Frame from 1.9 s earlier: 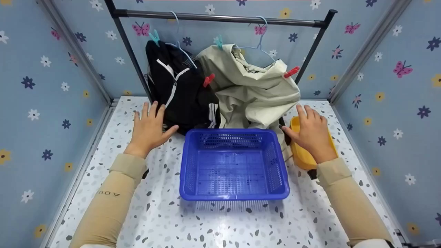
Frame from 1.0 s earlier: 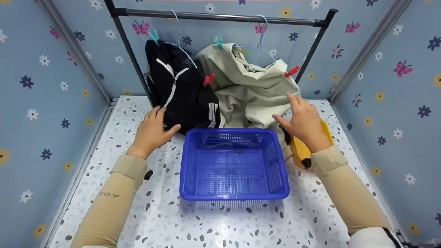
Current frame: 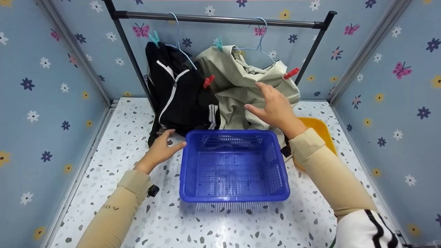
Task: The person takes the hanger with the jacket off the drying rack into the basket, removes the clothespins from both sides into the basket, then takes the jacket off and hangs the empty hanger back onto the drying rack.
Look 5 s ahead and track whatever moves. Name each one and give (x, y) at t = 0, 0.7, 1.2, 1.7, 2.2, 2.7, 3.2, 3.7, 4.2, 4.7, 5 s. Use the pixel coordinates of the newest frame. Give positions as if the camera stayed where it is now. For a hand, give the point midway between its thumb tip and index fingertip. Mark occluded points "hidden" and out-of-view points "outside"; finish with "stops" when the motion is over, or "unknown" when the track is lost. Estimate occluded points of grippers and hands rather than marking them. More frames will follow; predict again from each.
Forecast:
black zip jacket: (181, 91) (181, 91) (181, 91) (181, 91) (178, 91) (177, 91) (178, 89) (184, 85) (191, 84) (202, 85) (209, 85)
light blue wire hanger: (178, 48) (178, 48) (178, 48) (178, 48) (175, 48) (175, 47) (177, 44) (184, 37) (192, 34) (208, 34) (219, 34)
red clothespin: (209, 81) (209, 81) (209, 81) (209, 81) (209, 81) (210, 79) (213, 74) (224, 67) (236, 63) (254, 62) (265, 62)
teal clothespin: (154, 39) (154, 39) (154, 39) (154, 39) (148, 40) (145, 41) (144, 39) (148, 31) (152, 32) (165, 33) (175, 33)
left hand: (175, 133) (181, 142) (182, 146) stops
right hand: (246, 92) (221, 90) (210, 89) (203, 86) (200, 84) (202, 85) (205, 79) (215, 74) (228, 68) (245, 69) (255, 69)

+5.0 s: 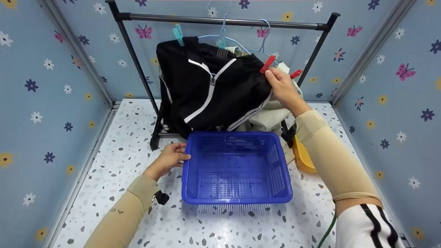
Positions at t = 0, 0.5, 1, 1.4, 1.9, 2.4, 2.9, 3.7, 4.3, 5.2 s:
black zip jacket: (212, 87) (225, 89) (235, 94) (244, 98) (249, 105) (251, 120) (246, 131) (238, 141) (233, 147) (233, 149)
light blue wire hanger: (223, 36) (239, 38) (251, 46) (263, 50) (268, 56) (265, 79) (258, 97) (243, 121) (236, 133) (235, 137)
red clothespin: (268, 64) (284, 65) (298, 71) (311, 77) (320, 82) (315, 101) (305, 115) (290, 133) (283, 141) (279, 146)
teal clothespin: (178, 35) (192, 38) (204, 48) (214, 52) (215, 62) (217, 85) (212, 105) (202, 132) (198, 147) (197, 150)
left hand: (186, 148) (186, 148) (185, 148) (185, 148) (185, 148) (186, 148) (173, 134) (187, 132) (189, 150) (188, 155)
right hand: (258, 70) (274, 71) (287, 78) (299, 84) (309, 91) (306, 109) (297, 121) (283, 139) (276, 147) (275, 138)

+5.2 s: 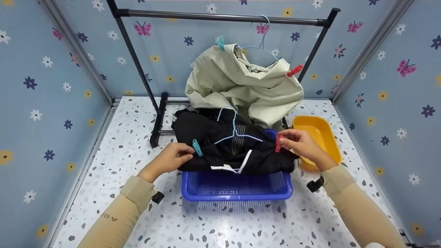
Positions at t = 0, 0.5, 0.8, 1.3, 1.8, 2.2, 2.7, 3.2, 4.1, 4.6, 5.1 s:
red clothespin: (279, 143) (278, 144) (278, 143) (281, 138) (286, 131) (289, 128) (298, 126) (308, 123) (311, 133) (308, 140) (307, 146)
right hand: (274, 135) (273, 135) (274, 134) (279, 129) (283, 122) (287, 118) (293, 117) (300, 115) (304, 128) (300, 136) (298, 144)

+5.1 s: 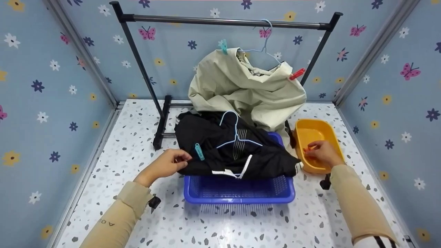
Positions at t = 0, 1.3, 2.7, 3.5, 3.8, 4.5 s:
right hand: (301, 147) (305, 130) (275, 123) (250, 126) (241, 127) (218, 137)

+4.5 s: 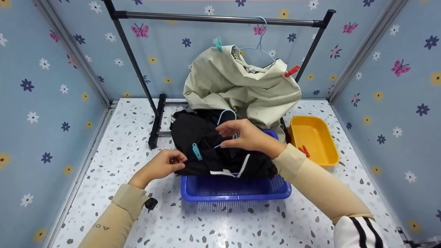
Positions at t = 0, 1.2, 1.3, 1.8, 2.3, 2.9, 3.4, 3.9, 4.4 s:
black zip jacket: (225, 152) (218, 162) (218, 163) (218, 163) (218, 163) (220, 160) (221, 160) (222, 157) (226, 151)
teal clothespin: (196, 152) (197, 150) (196, 150) (197, 153) (196, 151) (196, 144) (199, 141) (206, 136) (218, 131)
right hand: (215, 135) (189, 147) (189, 147) (191, 148) (190, 145) (190, 138) (193, 136) (199, 131) (212, 127)

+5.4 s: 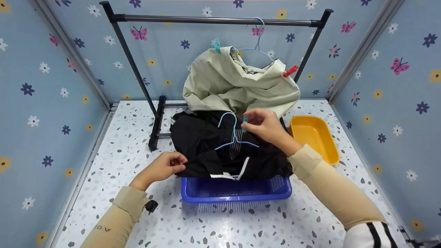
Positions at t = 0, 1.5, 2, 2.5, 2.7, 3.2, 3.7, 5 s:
teal clothespin: (245, 124) (288, 118) (303, 123) (312, 131) (313, 136) (311, 145) (313, 150) hidden
right hand: (238, 119) (283, 111) (296, 115) (304, 123) (304, 128) (305, 140) (303, 138) (272, 120)

